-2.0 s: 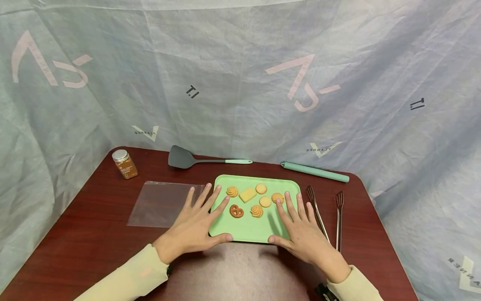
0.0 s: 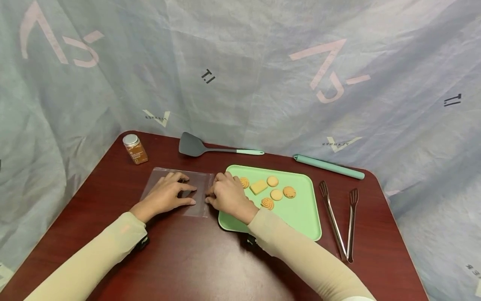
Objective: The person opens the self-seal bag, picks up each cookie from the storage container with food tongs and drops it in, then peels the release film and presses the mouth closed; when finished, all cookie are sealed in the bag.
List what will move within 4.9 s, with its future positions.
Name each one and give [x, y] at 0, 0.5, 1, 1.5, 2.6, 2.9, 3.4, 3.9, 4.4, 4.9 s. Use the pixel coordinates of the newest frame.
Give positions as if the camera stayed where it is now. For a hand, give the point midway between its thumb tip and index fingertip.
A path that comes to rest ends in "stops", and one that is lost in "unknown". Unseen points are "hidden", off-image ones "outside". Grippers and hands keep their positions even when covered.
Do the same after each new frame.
clear self-seal bag: [179, 192] [181, 191] [182, 192] [181, 193] [185, 190] [185, 191] [184, 191] [185, 190] [186, 190] [189, 189]
right hand: [208, 199] [208, 200] [207, 200] [208, 200] [209, 200] [209, 200] [209, 200] [231, 192] [339, 202] [347, 216]

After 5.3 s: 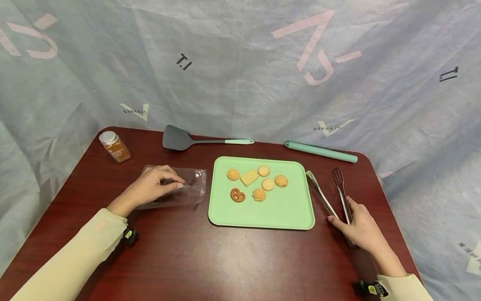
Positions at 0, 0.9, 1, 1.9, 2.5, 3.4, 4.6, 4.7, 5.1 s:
metal food tongs: [335, 203] [343, 200] [345, 194] [294, 202] [288, 201] [288, 200] [251, 188] [245, 188] [227, 188]
swirl cookie: [259, 194] [259, 194] [259, 194] [259, 194] [259, 194] [259, 193] [220, 184] [213, 185] [198, 188]
right hand: [342, 207] [351, 204] [352, 201] [307, 206] [300, 204] [300, 204] [263, 194] [256, 193] [239, 192]

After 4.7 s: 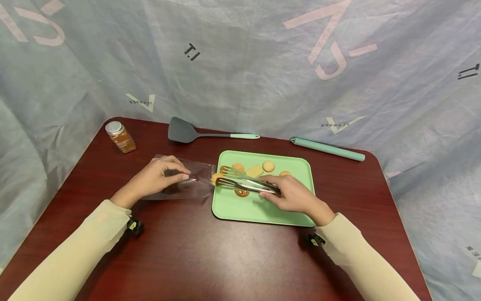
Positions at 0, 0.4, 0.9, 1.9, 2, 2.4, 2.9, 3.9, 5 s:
metal food tongs: [250, 183] [232, 183] [218, 181] [217, 183] [228, 182] [282, 183] [315, 189] [311, 186] [312, 186]
swirl cookie: [217, 179] [202, 182] [190, 179] [181, 188] [179, 188] stops
right hand: [261, 189] [243, 188] [229, 184] [231, 185] [240, 185] [292, 190] [326, 196] stops

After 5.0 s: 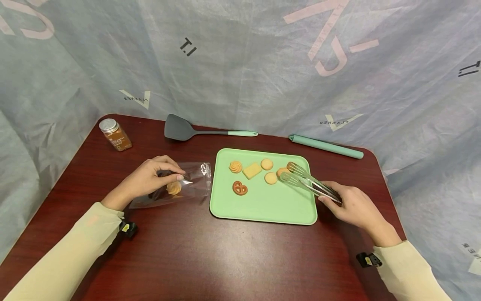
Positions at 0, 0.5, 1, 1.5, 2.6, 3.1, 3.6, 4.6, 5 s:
metal food tongs: [310, 184] [297, 179] [265, 180] [235, 185] [213, 185] [219, 183] [267, 183] [298, 185] [297, 184]
round chocolate chip cookie: [283, 174] [271, 170] [236, 173] [205, 184] [186, 186] stops
right hand: [322, 192] [311, 186] [277, 186] [247, 189] [225, 186] [233, 185] [280, 188] [310, 189] [310, 190]

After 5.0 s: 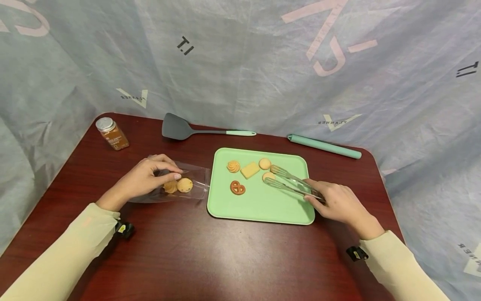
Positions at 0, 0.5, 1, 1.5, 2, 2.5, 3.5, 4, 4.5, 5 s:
metal food tongs: [295, 184] [296, 185] [291, 184] [270, 183] [235, 182] [224, 187] [201, 185] [227, 183] [281, 180] [278, 178]
plain round cookie: [269, 178] [269, 178] [265, 179] [241, 180] [204, 182] [195, 189] [174, 190] stops
right hand: [308, 190] [308, 190] [304, 190] [281, 188] [247, 186] [237, 189] [215, 185] [241, 184] [292, 185] [289, 184]

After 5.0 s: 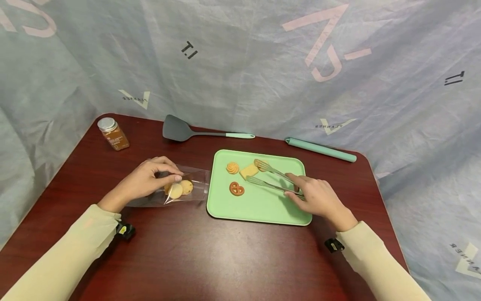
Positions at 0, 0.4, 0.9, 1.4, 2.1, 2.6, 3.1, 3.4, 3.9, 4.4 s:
metal food tongs: [276, 180] [274, 179] [274, 179] [274, 180] [271, 180] [259, 185] [252, 187] stops
rectangular yellow biscuit: [249, 171] [249, 171] [249, 171] [249, 171] [244, 173] [225, 177] stops
right hand: [287, 185] [285, 185] [284, 185] [285, 186] [281, 187] [271, 190] [264, 191] stops

